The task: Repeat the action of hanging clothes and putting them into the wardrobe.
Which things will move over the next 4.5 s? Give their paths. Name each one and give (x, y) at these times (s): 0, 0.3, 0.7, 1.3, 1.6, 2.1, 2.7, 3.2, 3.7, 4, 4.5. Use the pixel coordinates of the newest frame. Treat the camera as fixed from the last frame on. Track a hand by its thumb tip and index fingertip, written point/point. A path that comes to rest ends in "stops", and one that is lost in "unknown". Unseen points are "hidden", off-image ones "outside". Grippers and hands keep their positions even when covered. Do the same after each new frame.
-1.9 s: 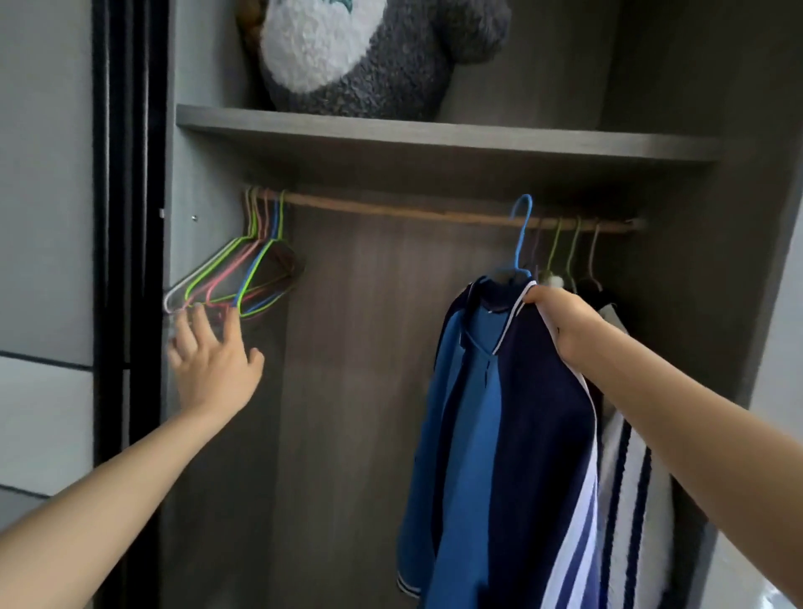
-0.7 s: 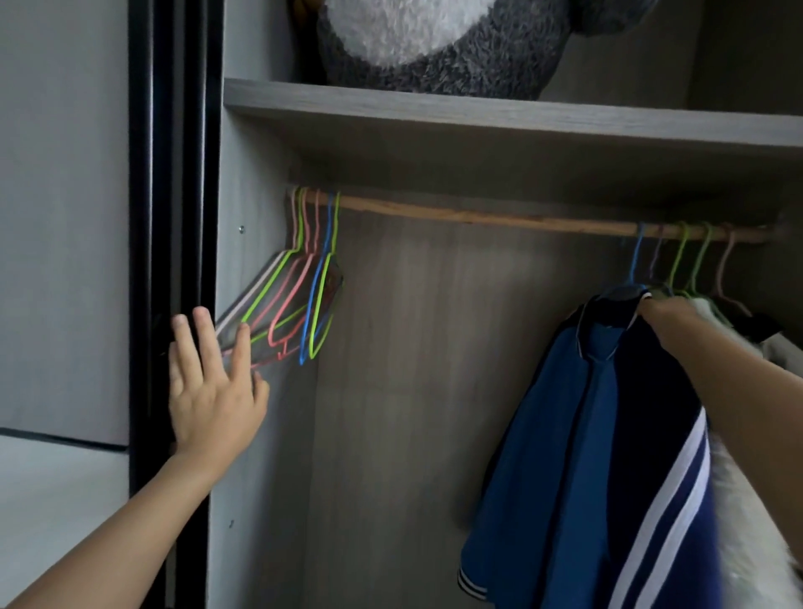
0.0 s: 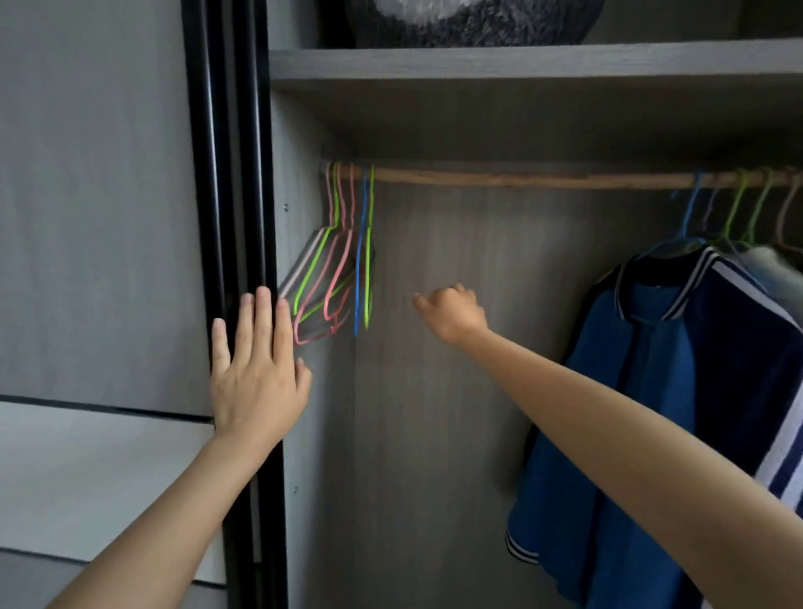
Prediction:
green wire hanger: (369, 270) (369, 267) (382, 232) (490, 303) (713, 469) hidden hidden hidden hidden hidden hidden
left hand: (291, 352)/(269, 292) (271, 368)/(278, 313) (273, 363)/(278, 314) (359, 433)/(356, 372) (558, 536)/(563, 442) unknown
right hand: (416, 292)/(434, 309) (360, 300)/(360, 320) (407, 254)/(401, 268) (656, 352)/(653, 380) outside unknown

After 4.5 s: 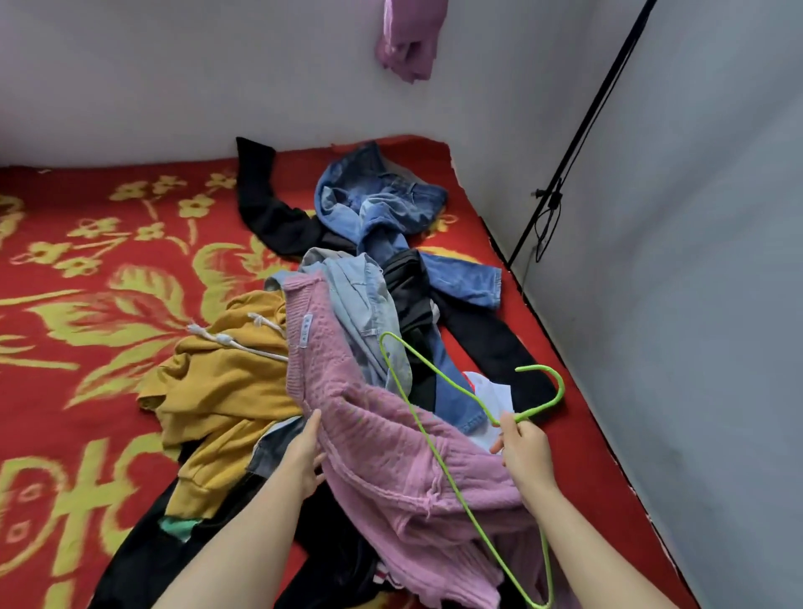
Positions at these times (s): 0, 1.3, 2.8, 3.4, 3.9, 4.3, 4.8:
green wire hanger: (483, 446) outside outside hidden outside outside hidden
pink knitted sweater: (401, 471) hidden hidden hidden hidden outside outside
right hand: (503, 415)/(494, 442) outside unknown

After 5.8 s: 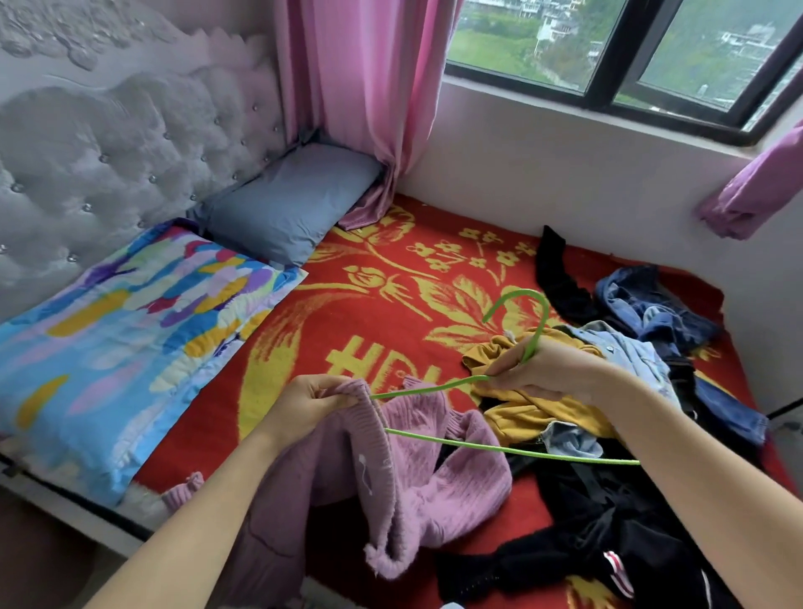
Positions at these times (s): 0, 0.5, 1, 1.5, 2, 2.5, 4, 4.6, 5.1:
green wire hanger: (489, 414) (457, 407) (501, 394) (523, 371) (535, 365) (512, 315) (479, 219) (540, 167) outside
pink knitted sweater: (364, 477) (367, 446) (385, 398) (395, 405) (404, 394) (406, 393) (414, 382) (429, 345) (429, 290)
left hand: (358, 402)/(371, 389) (416, 392)/(419, 366) (335, 347)/(312, 296) (392, 288)/(397, 284) (431, 293)/(417, 300) (440, 301)/(443, 282) (401, 249)/(417, 239) (287, 160)/(314, 150) (230, 29)/(257, 35)
right hand: (489, 386)/(484, 390) (435, 382)/(454, 404) (489, 355)/(500, 382) (507, 330)/(509, 365) (533, 305)/(521, 333) (502, 269)/(496, 304) (500, 250)/(509, 247) (568, 201)/(584, 222) (568, 26)/(568, 67)

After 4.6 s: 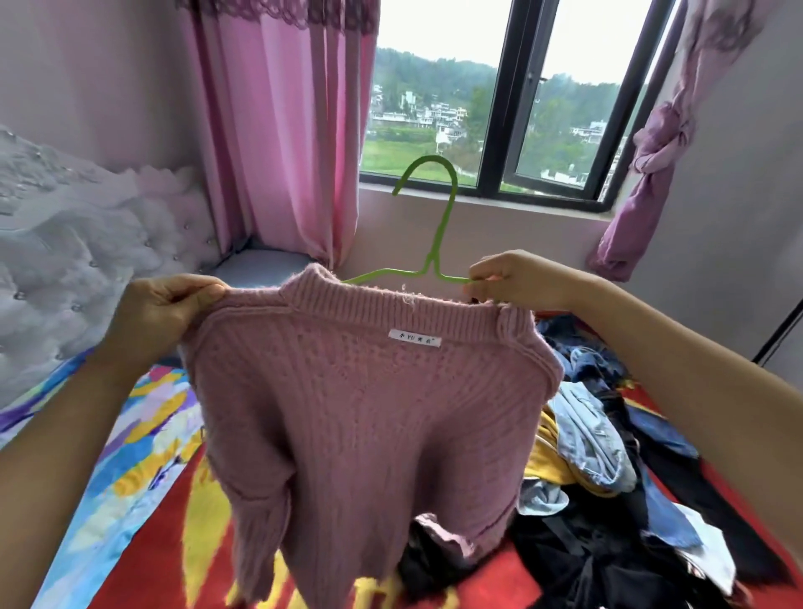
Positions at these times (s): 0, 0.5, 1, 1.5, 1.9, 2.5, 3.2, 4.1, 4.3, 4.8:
green wire hanger: (430, 266) (387, 167) (324, 202) (192, 210) (155, 223) outside hidden hidden hidden hidden
pink knitted sweater: (370, 427) (359, 378) (308, 418) (227, 442) (176, 469) outside hidden hidden hidden hidden
left hand: (222, 286)/(246, 276) (167, 199)/(191, 205) (188, 227)/(167, 216) (44, 265)/(7, 258) outside unknown
right hand: (457, 288)/(475, 301) (422, 180)/(429, 203) (417, 196)/(404, 193) (491, 248)/(485, 255) (340, 303)/(335, 274) (129, 308)/(102, 305) unknown

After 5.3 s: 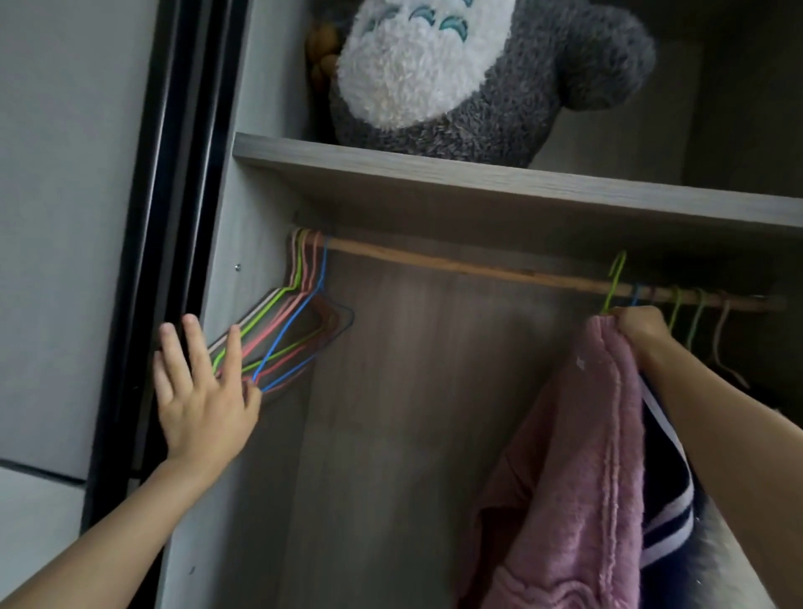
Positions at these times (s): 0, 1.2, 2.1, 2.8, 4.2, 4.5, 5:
green wire hanger: (609, 304) (593, 341) (593, 341) (593, 341) hidden hidden hidden
pink knitted sweater: (571, 477) (537, 502) (537, 502) (537, 502) hidden hidden hidden
blue wire hanger: (301, 329) (301, 329) (325, 306) (431, 364) hidden hidden hidden
left hand: (242, 374)/(226, 328) (192, 379)/(193, 329) (179, 391)/(185, 346) (329, 503)/(338, 437) unknown
right hand: (610, 321)/(606, 325) (433, 358)/(439, 349) (312, 324)/(316, 335) (536, 432)/(523, 448) unknown

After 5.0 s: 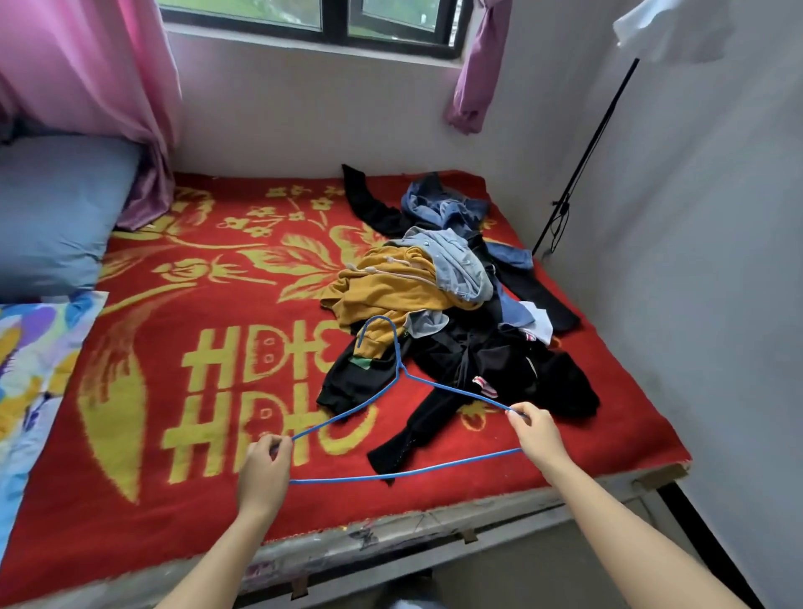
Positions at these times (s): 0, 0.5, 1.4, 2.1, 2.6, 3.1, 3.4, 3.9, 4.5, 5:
light blue denim jacket: (452, 264) (452, 264) (452, 261) (452, 270) (444, 216) (334, 178) (295, 160) (121, 194) (181, 343) (253, 243)
left hand: (285, 436)/(293, 448) (360, 379)/(344, 370) (369, 338)/(351, 336) (382, 341)/(369, 340) (359, 331)/(345, 327) (299, 299)/(245, 235) (275, 229)/(271, 209) (3, 190)/outside (190, 302)/(161, 258) (191, 158)/(216, 162)
right hand: (507, 418)/(502, 419) (494, 362)/(501, 345) (470, 285)/(491, 281) (473, 314)/(470, 313) (491, 187)/(499, 189) outside outside outside (259, 216)/(247, 230) (279, 16)/outside

